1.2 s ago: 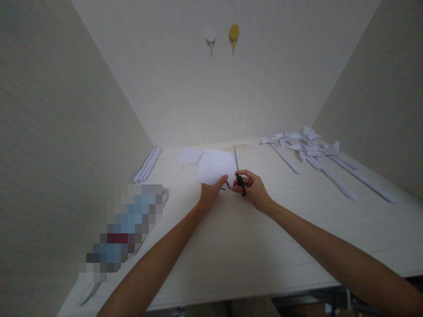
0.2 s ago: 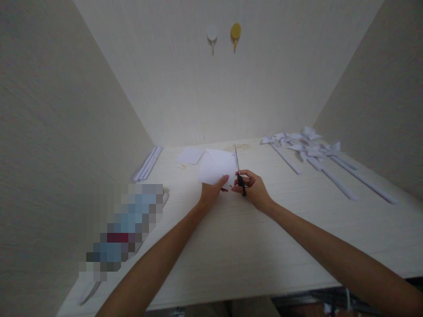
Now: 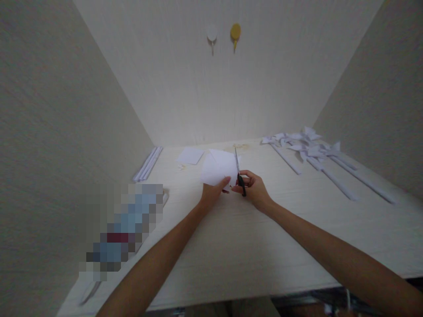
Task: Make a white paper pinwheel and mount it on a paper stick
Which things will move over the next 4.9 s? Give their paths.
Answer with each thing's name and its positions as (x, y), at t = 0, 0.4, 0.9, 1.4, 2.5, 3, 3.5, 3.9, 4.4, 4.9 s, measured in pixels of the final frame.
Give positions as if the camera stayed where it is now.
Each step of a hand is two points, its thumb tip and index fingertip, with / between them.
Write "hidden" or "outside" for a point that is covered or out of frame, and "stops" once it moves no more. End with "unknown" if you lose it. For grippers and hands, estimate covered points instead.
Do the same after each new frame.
white paper square with diagonal cuts: (219, 167) (220, 168) (221, 169) (201, 166) (196, 167) (196, 168) (196, 168) (192, 168) (195, 166) (200, 166)
black-handled scissors: (239, 175) (240, 175) (242, 176) (233, 177) (228, 186) (227, 186) (228, 186) (228, 185) (244, 176) (247, 177)
left hand: (230, 177)/(227, 176) (231, 178)/(228, 176) (232, 180)/(229, 180) (209, 168)/(210, 168) (205, 167)/(206, 168) (205, 168)/(207, 169) (205, 168)/(207, 169) (201, 167)/(203, 169) (205, 168)/(208, 170) (209, 168)/(212, 172)
right hand: (231, 190)/(235, 176) (232, 188)/(236, 177) (232, 189)/(237, 178) (232, 183)/(229, 180) (229, 193)/(225, 191) (230, 193)/(225, 190) (230, 193)/(225, 191) (231, 193)/(227, 188) (248, 181)/(246, 176) (251, 180)/(249, 182)

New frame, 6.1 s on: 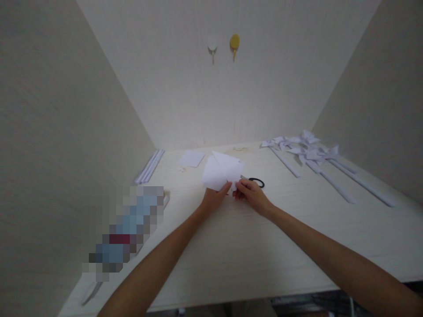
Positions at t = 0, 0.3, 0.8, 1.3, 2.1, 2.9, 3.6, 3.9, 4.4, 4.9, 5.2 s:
right hand: (235, 183)/(235, 193) (233, 186)/(234, 195) (232, 190)/(232, 194) stops

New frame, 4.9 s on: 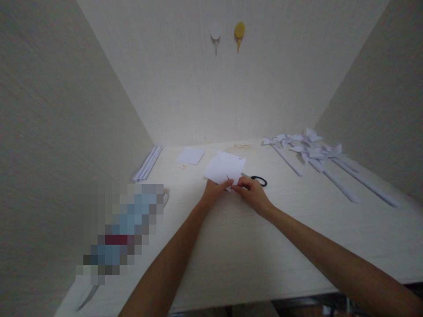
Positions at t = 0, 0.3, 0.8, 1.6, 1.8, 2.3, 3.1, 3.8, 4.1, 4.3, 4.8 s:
left hand: (233, 180)/(231, 177) (234, 181)/(230, 177) (215, 169)/(214, 169) (232, 178)/(231, 179) (231, 179)/(230, 178) (229, 178)/(228, 178) (232, 179)/(231, 178) stops
right hand: (233, 187)/(238, 192) (233, 188)/(239, 193) (238, 181)/(240, 183) (236, 181)/(237, 188) (236, 181)/(236, 188) (232, 187)/(233, 189) stops

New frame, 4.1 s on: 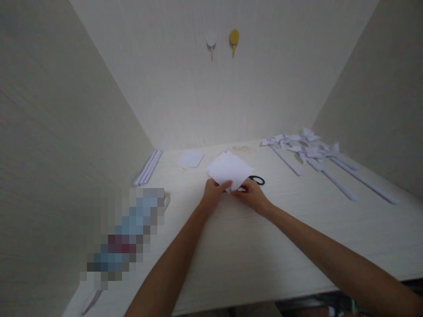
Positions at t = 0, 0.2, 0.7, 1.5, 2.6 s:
left hand: (233, 182)/(232, 180) (232, 180)/(231, 181) (232, 180)/(231, 180) (234, 182)/(233, 183) (217, 171)/(218, 172)

